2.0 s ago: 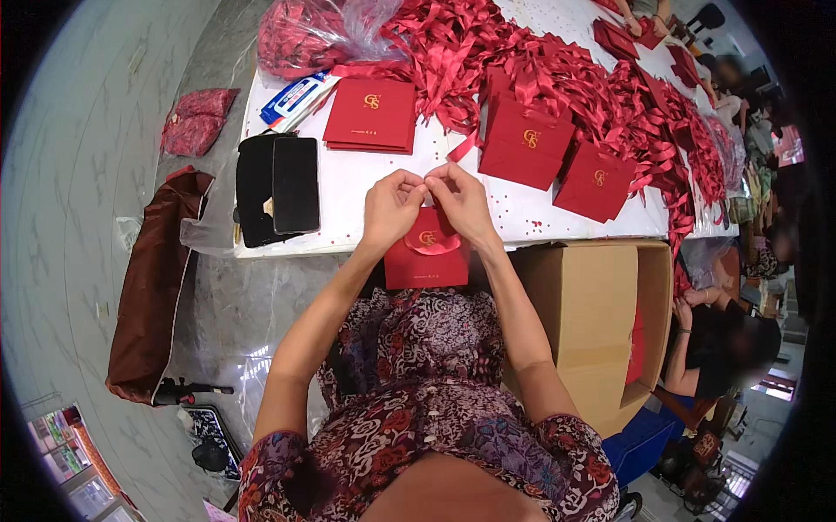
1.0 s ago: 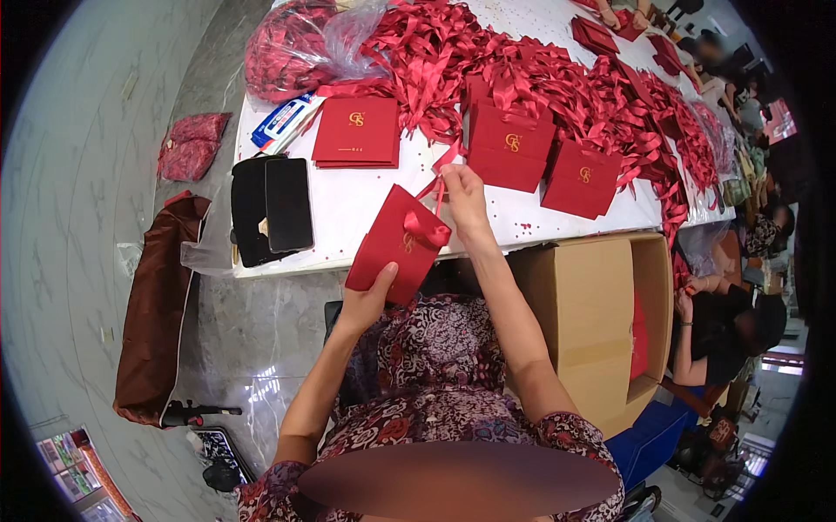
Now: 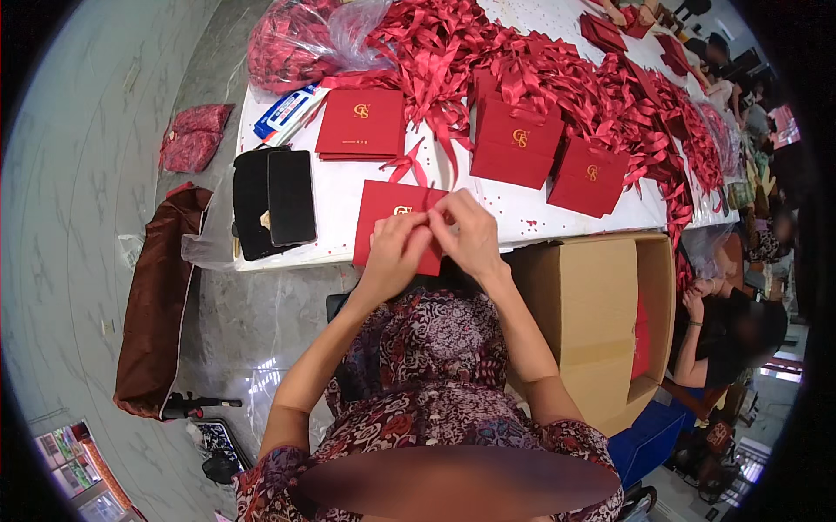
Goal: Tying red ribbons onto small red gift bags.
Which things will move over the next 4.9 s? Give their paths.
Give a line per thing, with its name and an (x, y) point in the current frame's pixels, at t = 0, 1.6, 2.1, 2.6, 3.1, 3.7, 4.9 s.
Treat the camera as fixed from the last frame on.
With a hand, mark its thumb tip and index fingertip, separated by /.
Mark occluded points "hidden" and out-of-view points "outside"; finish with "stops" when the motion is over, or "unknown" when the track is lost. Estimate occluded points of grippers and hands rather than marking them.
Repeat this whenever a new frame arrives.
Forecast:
red gift bag with gold logo: (398, 227) (415, 242) (411, 246) (402, 241) (400, 242) (403, 227) (431, 208)
red satin ribbon: (444, 180) (426, 178) (428, 182) (437, 206) (435, 202) (442, 213) (425, 206)
left hand: (427, 237)/(424, 214) (418, 212)/(419, 192) (416, 217)/(420, 201) (412, 220)/(423, 210) (424, 227)/(418, 216) (432, 204)/(424, 191) (400, 212)/(405, 212)
right hand: (436, 214)/(444, 211) (438, 212)/(444, 208) (428, 214)/(438, 209) (430, 209)/(436, 220) (440, 183)/(441, 189) (437, 194)/(438, 204) (432, 212)/(446, 196)

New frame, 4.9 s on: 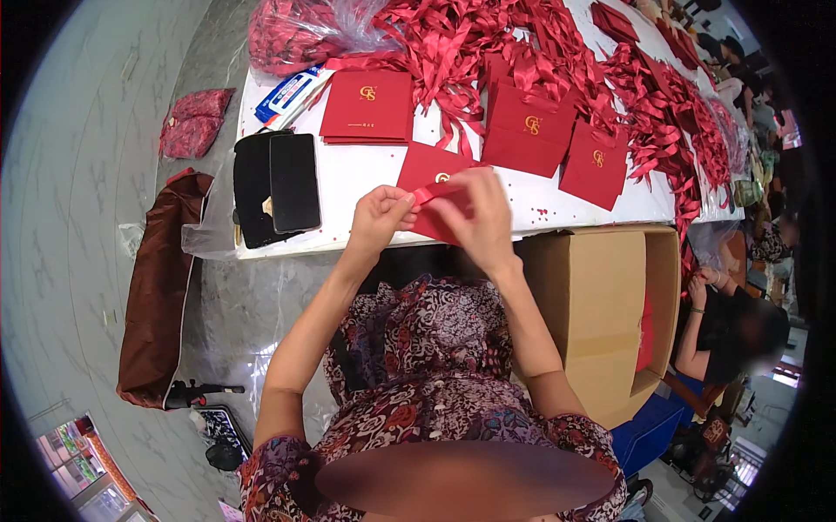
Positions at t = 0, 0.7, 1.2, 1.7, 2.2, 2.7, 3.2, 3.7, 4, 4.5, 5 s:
red gift bag with gold logo: (440, 193) (435, 195) (452, 209) (458, 213) (456, 216) (448, 228) (438, 231) (435, 236) (429, 233) (433, 228) (436, 219)
red satin ribbon: (434, 192) (468, 171) (467, 168) (463, 172) (463, 176) (449, 208) (464, 224) (450, 213) (434, 219) (444, 213) (445, 175)
left hand: (407, 197)/(412, 197) (407, 205)/(402, 182) (424, 184)/(420, 159) (422, 179)/(422, 170) (422, 182)/(428, 174) (433, 189)/(427, 180) (430, 197)/(428, 190) (421, 185)/(408, 183) (427, 169)/(417, 160) (434, 166)/(433, 159) (426, 209)/(422, 176)
right hand: (441, 198)/(456, 182) (446, 189)/(452, 183) (441, 181)/(447, 176) (440, 182)/(448, 180) (438, 183)/(447, 181) (448, 175)/(451, 169) (431, 182)/(429, 186) (442, 162)/(446, 163) (437, 167)/(447, 166) (445, 156)/(444, 158) (470, 130)/(470, 133)

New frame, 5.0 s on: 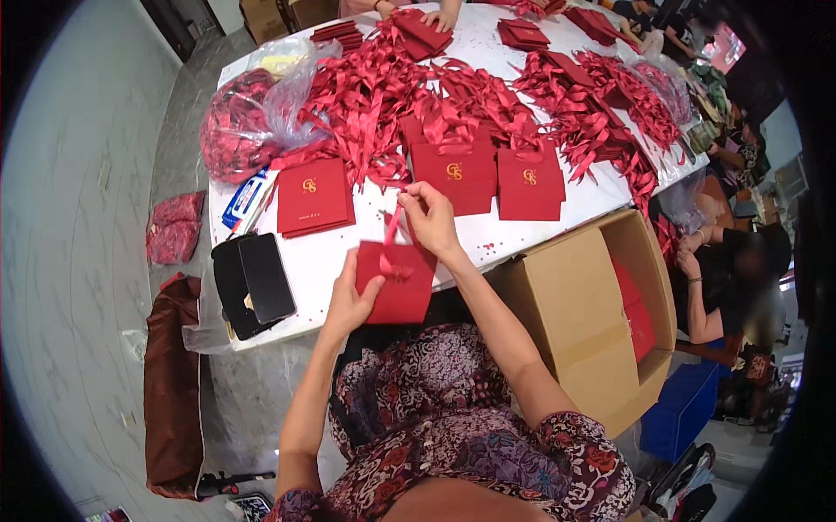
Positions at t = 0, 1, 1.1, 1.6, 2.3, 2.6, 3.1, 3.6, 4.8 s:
red gift bag with gold logo: (395, 282) (452, 184) (452, 184) (452, 184) (452, 184) (452, 184) (452, 185) (453, 186) (451, 177)
small stack of red bags with ribbons: (530, 183) (527, 177) (531, 187) (523, 162) (496, 108) (496, 105) (492, 100) (480, 86) (471, 78)
left hand: (381, 276)/(370, 248) (449, 208)/(437, 175) (448, 220)/(439, 183) (442, 220)/(414, 182) (446, 222)/(416, 184) (447, 217)/(405, 181) (441, 193)/(399, 159) (442, 192)/(406, 163) (447, 159)/(436, 153)
right hand: (401, 195)/(403, 197) (536, 190)/(557, 169) (530, 203)/(564, 179) (509, 199)/(526, 157) (485, 146)/(495, 108) (485, 142)/(497, 106) (482, 132)/(492, 105) (469, 119)/(478, 95) (488, 154)/(485, 147)

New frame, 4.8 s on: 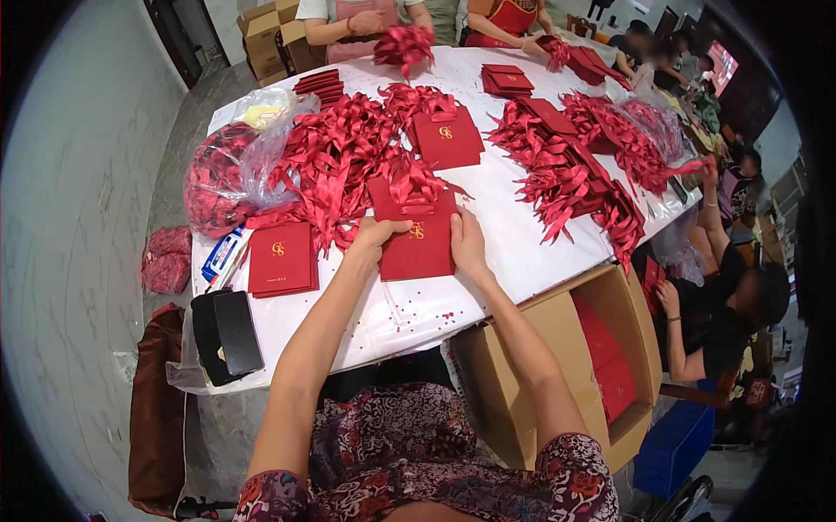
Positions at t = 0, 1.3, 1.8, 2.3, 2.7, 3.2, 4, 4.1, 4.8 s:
red gift bag with gold logo: (417, 243) (476, 203) stops
large stack of red bags with ribbons: (415, 230) (473, 194) stops
large cardboard box: (555, 365) (555, 365) (555, 365) (555, 365) (555, 365) (558, 376) (559, 402) (556, 397) (544, 399)
stack of flat red bags without ribbons: hidden hidden hidden hidden hidden hidden (548, 430) (548, 430) (527, 408)
left hand: (416, 223)/(407, 215) (453, 203)/(418, 184) (293, 260)/(262, 245) (286, 269)/(261, 255) (404, 347)/(400, 323) (422, 363)/(426, 342) (463, 435)/(483, 438) (462, 435)/(480, 439) (442, 438)/(452, 447)
right hand: (459, 216)/(458, 208) (491, 238)/(508, 216) (402, 267)/(400, 249) (371, 276)/(375, 256) (488, 375)/(488, 369) (577, 385)/(594, 377) (479, 472)/(496, 460) (495, 467)/(506, 458) (508, 419)/(545, 397)

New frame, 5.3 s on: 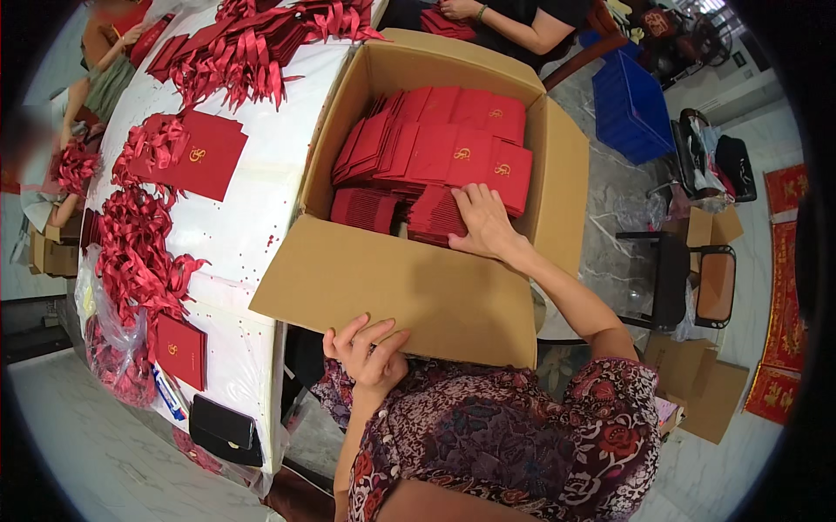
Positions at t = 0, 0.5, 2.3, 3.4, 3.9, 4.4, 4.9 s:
large cardboard box: (425, 200) (423, 199) (371, 216) stops
stack of flat red bags without ribbons: (445, 219) (443, 219) (489, 127) (257, 322) (216, 352) (215, 363) (215, 362)
left hand: (391, 339)/(403, 338) (387, 338)/(401, 336) (390, 295)/(370, 296) (232, 366)/(240, 331) (249, 377)/(192, 377) (261, 379)/(191, 386) (257, 375)/(191, 381)
right hand: (452, 239)/(458, 192) (451, 243)/(453, 193) (546, 91)/(528, 81) (260, 287)/(246, 269) (244, 329)/(204, 292) (253, 342)/(202, 305) (248, 341)/(202, 303)

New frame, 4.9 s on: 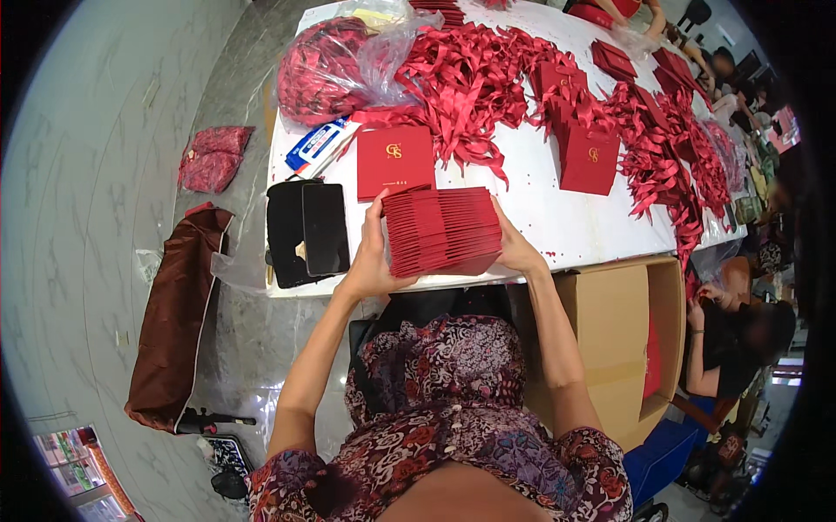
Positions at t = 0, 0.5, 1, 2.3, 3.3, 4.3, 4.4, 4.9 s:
stack of flat red bags without ribbons: (441, 232) (430, 239) (388, 187) (376, 137) (421, 111) (388, 235) stops
left hand: (424, 270)/(382, 191) (415, 259)/(400, 222) (371, 203)/(372, 188) (313, 128)/(330, 137) (395, 124)/(365, 102) (407, 282)/(343, 267) (403, 279)/(344, 263) (400, 312)/(377, 299)
right hand: (465, 259)/(474, 191) (451, 218)/(436, 187) (450, 127)/(417, 146) (400, 117)/(412, 123) (458, 105)/(459, 102) (408, 219)/(430, 209) (408, 220)/(432, 209) (467, 173)/(480, 150)

